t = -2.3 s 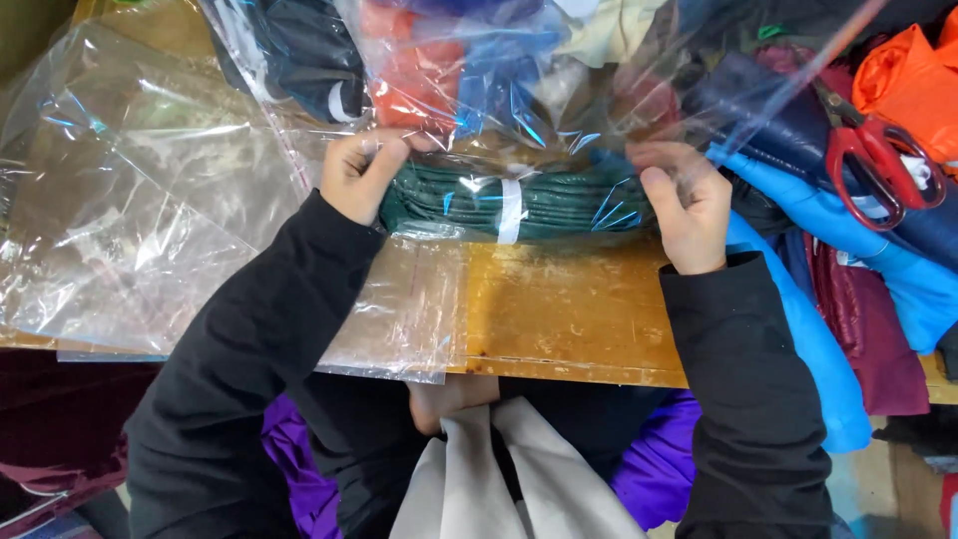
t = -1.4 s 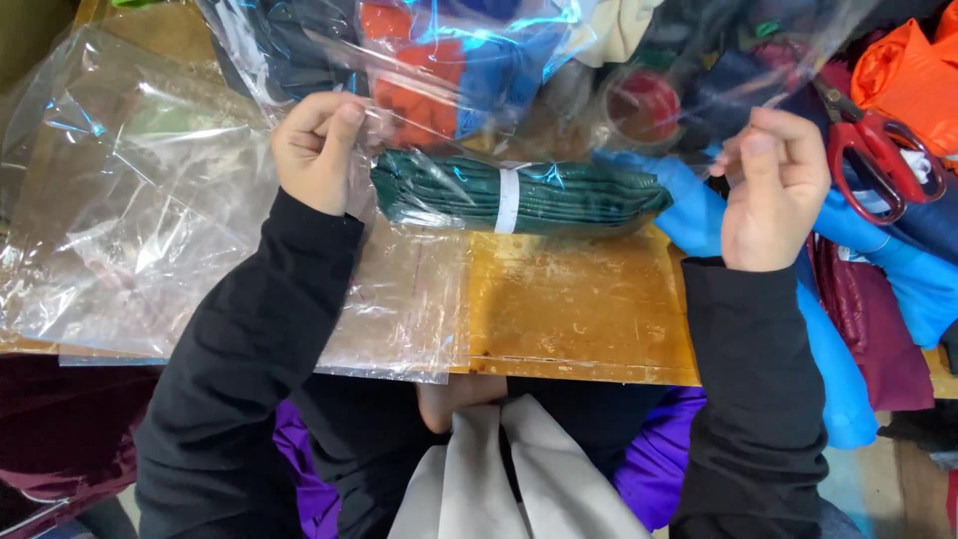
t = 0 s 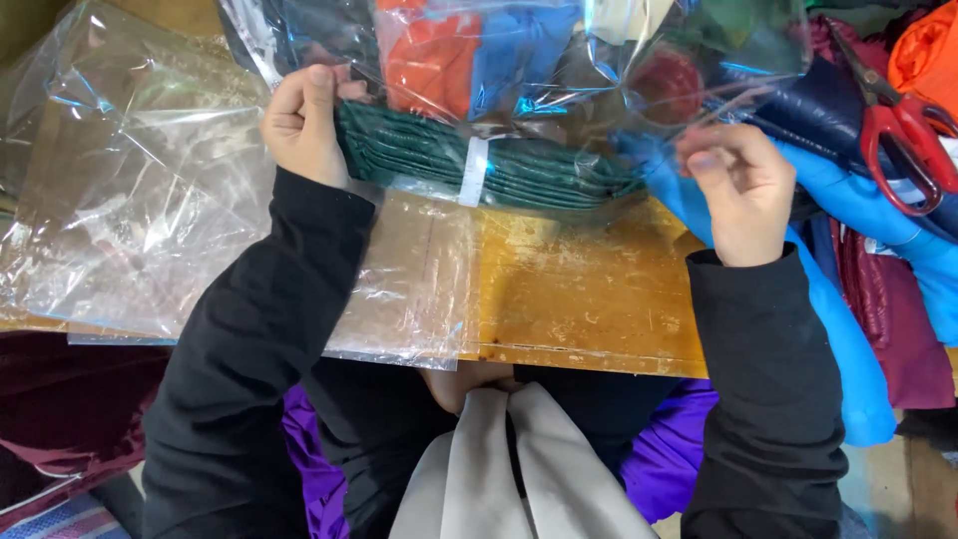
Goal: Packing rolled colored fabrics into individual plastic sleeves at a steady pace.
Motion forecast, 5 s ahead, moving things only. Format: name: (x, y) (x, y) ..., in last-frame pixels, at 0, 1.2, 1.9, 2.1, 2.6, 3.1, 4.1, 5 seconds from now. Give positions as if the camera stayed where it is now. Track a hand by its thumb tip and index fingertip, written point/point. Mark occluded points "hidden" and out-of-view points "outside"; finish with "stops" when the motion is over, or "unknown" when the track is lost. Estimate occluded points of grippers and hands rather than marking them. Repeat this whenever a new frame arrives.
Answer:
clear plastic sleeve: (531, 82) (541, 85) (556, 87) (553, 88) (520, 86) (518, 83) (530, 91) (547, 86)
dark green fabric roll with white band: (479, 168) (512, 201) (517, 195) (518, 205) (511, 205) (512, 202) (516, 199) (524, 201)
light blue fabric roll: (704, 210) (704, 210) (704, 210) (704, 210) (704, 210) (704, 210) (902, 208) (520, 264)
left hand: (319, 77)/(336, 76) (390, 123)/(392, 107) (425, 150)/(418, 92) (418, 150)/(410, 125) (358, 110)/(361, 100) (355, 104)/(363, 95) (349, 108)/(316, 40) (454, 215)/(458, 165)
right hand: (689, 162)/(690, 143) (718, 150)/(726, 112) (660, 195)/(662, 133) (699, 178)/(706, 119) (857, 168)/(914, 122) outside (883, 287)/outside (522, 309)/(522, 206)

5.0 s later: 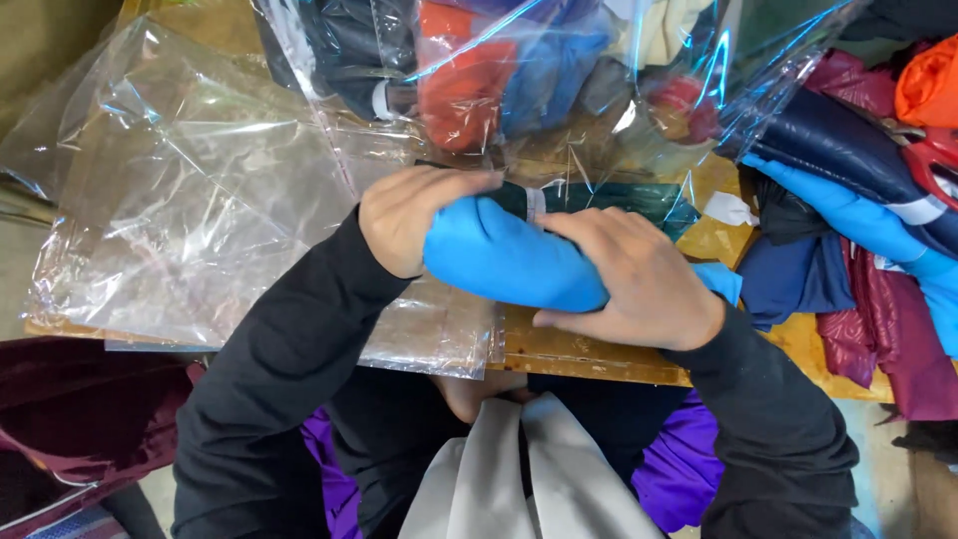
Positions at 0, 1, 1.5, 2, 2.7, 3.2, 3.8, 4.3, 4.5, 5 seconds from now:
clear plastic sleeve: (569, 105) (569, 105) (569, 105) (569, 105) (569, 105) (569, 105) (559, 92) (571, 87) (568, 93) (642, 204)
dark green fabric roll with white band: (551, 204) (551, 204) (551, 204) (551, 204) (551, 204) (551, 204) (539, 213) (545, 210) (543, 211) (499, 267)
light blue fabric roll: (546, 269) (515, 297) (541, 320) hidden (860, 320) (715, 335) (915, 249) outside outside outside
left hand: (480, 222)/(487, 175) (511, 262)/(507, 214) (483, 318)/(514, 298) (511, 317)/(521, 305) (536, 285)/(577, 259) (538, 314)/(555, 265) (522, 246)/(553, 196) (523, 239)/(559, 181) (530, 232)/(562, 160) (504, 277)/(527, 263)
right hand: (541, 314)/(545, 215) (506, 360)/(514, 292) (536, 376)/(526, 302) outside/(957, 76) outside/(899, 139) (848, 368)/(690, 309) outside/(932, 50) outside outside outside

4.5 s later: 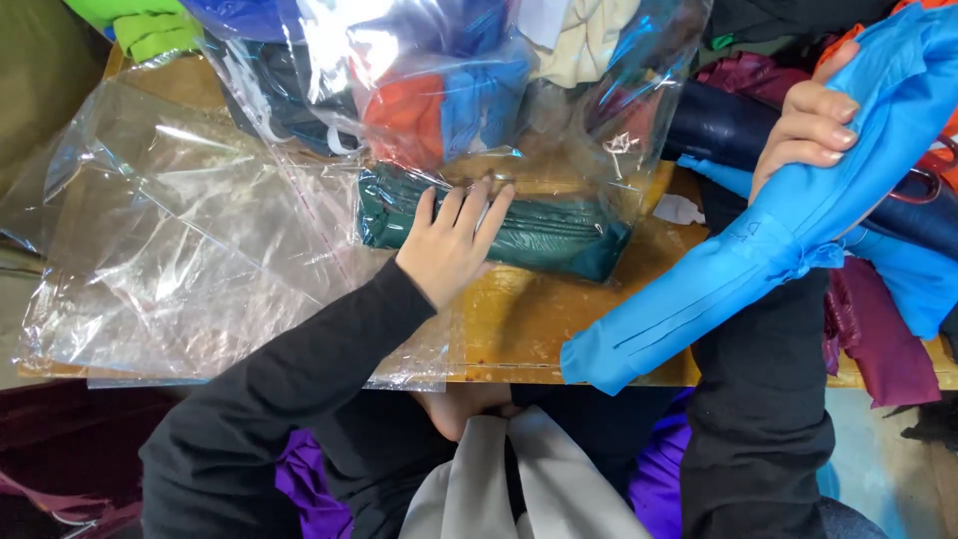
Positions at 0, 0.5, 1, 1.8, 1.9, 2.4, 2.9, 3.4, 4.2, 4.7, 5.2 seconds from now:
clear plastic sleeve: (501, 120) (574, 213) (515, 252) (509, 267) (500, 270) (495, 274) (509, 271) (503, 278) (495, 278) (491, 279) (484, 283)
dark green fabric roll with white band: (491, 229) (445, 284) (372, 273) (359, 264) stops
light blue fabric roll: (778, 232) (801, 231) (795, 226) (806, 229) (808, 232) (848, 210) (880, 193) (694, 217) (629, 272) (577, 300) (533, 310)
left hand: (492, 251)/(507, 180) (461, 294)/(480, 279) (343, 274)/(373, 283) (535, 266)/(583, 230) (608, 264)/(656, 222) (607, 265)/(653, 246) (628, 259)/(658, 248) (629, 243)/(649, 233) (605, 222)/(620, 212) (616, 240)/(638, 232) (635, 244)/(656, 234)
right hand: (900, 158)/(850, 41) (925, 140)/(865, 45) (903, 142)/(842, 42) (925, 143)/(860, 58) (928, 131)/(861, 60) unknown

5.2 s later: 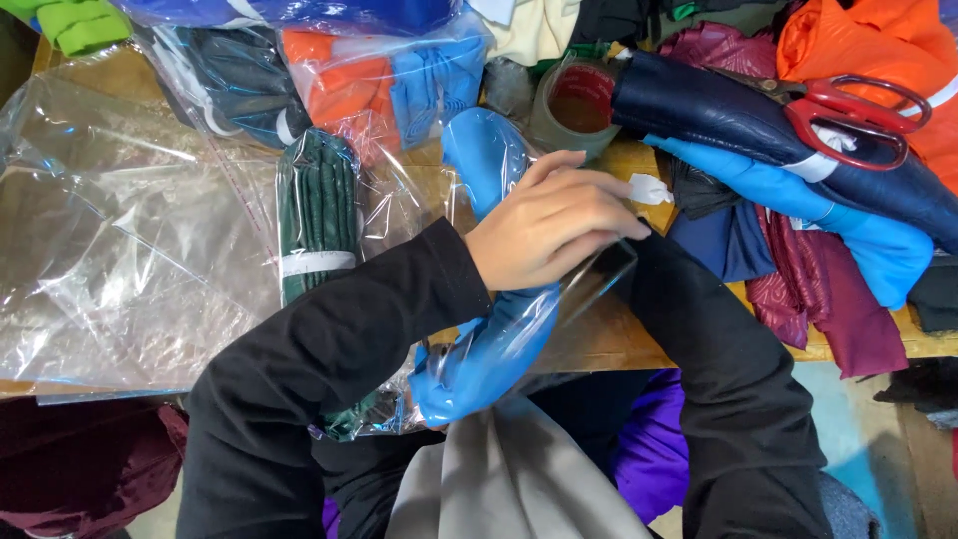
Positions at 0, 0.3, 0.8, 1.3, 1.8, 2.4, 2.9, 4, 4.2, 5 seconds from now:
clear plastic sleeve: (464, 277) (462, 274) (462, 274) (462, 274) (447, 279) (447, 271) (441, 260) (442, 252) (448, 257) (466, 273)
dark green fabric roll with white band: (319, 268) (319, 268) (319, 268) (319, 268) (300, 282) (323, 286) (356, 275) stops
light blue fabric roll: (516, 299) (518, 286) (513, 271) (505, 267) (486, 266) (475, 273) (479, 258) (455, 255) (452, 259) (468, 277)
left hand: (614, 235)/(635, 225) (580, 226)/(606, 162) (378, 282)/(339, 205) (321, 216)/(268, 164) (400, 321)/(379, 253) (341, 278)/(287, 214) (507, 384)/(548, 312) (534, 351)/(567, 319) (543, 355)/(575, 322) (511, 144)/(499, 124)
right hand: (628, 160)/(610, 130) (673, 154)/(654, 122) (541, 292)/(515, 220) (519, 331)/(494, 309) (524, 347)/(455, 324) (490, 291)/(453, 301) (488, 299)/(456, 281) (489, 286)/(441, 228) (472, 273)/(427, 238) (515, 233)/(489, 188)

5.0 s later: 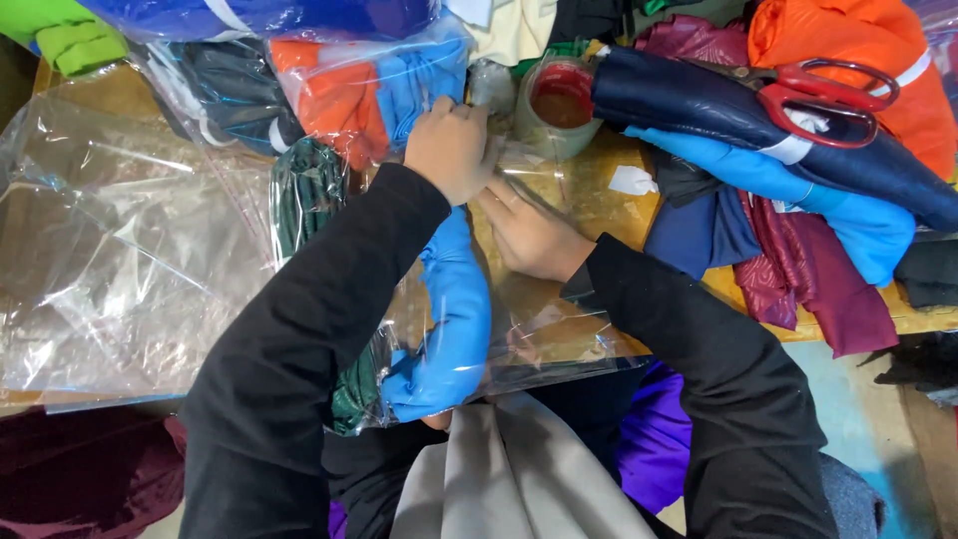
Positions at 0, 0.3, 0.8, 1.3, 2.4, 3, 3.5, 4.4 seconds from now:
clear plastic sleeve: (457, 269) (455, 262) (465, 261) (472, 262) (440, 271) (435, 282) (430, 282) (428, 275)
dark green fabric roll with white band: (310, 240) (310, 240) (310, 240) (310, 240) (261, 285) (253, 287) (237, 291) (245, 289)
light blue fabric roll: (454, 269) (454, 262) (464, 253) (443, 264) (397, 275) (377, 279) stops
left hand: (492, 137)/(479, 119) (494, 129)/(494, 122) (522, 106)/(526, 100) (531, 98)/(538, 92) (292, 233)/(280, 191) (285, 235)/(274, 193) (286, 264)/(272, 212) (305, 269)/(301, 231)
right hand: (498, 224)/(470, 180) (498, 211)/(480, 171) (467, 196)/(500, 162) (425, 202)/(428, 179) (433, 342)/(386, 251) (400, 263)/(356, 263) (433, 326)/(379, 313) (421, 395)/(394, 355)

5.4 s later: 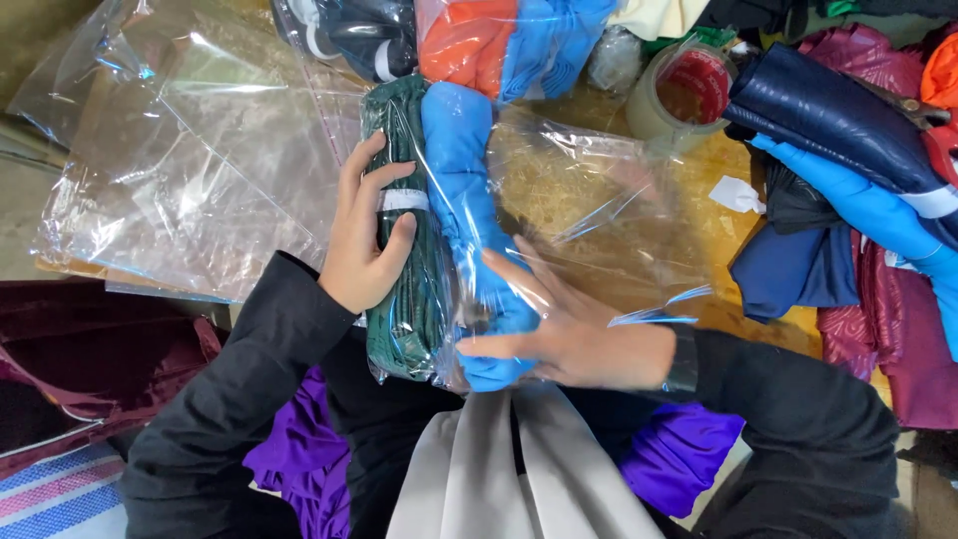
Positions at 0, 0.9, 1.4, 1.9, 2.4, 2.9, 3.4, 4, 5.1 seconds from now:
light blue fabric roll: (476, 240) (471, 244) (470, 245) (467, 251) (467, 250) (472, 250) (461, 246) (465, 251) (508, 243)
right hand: (511, 376)/(471, 342) (491, 340)/(494, 254) (503, 386)/(516, 286) (551, 381)/(497, 339) (534, 363)/(519, 296) (550, 371)/(527, 295) (531, 337)/(506, 302) (560, 329)/(485, 308) (548, 313)/(523, 313)

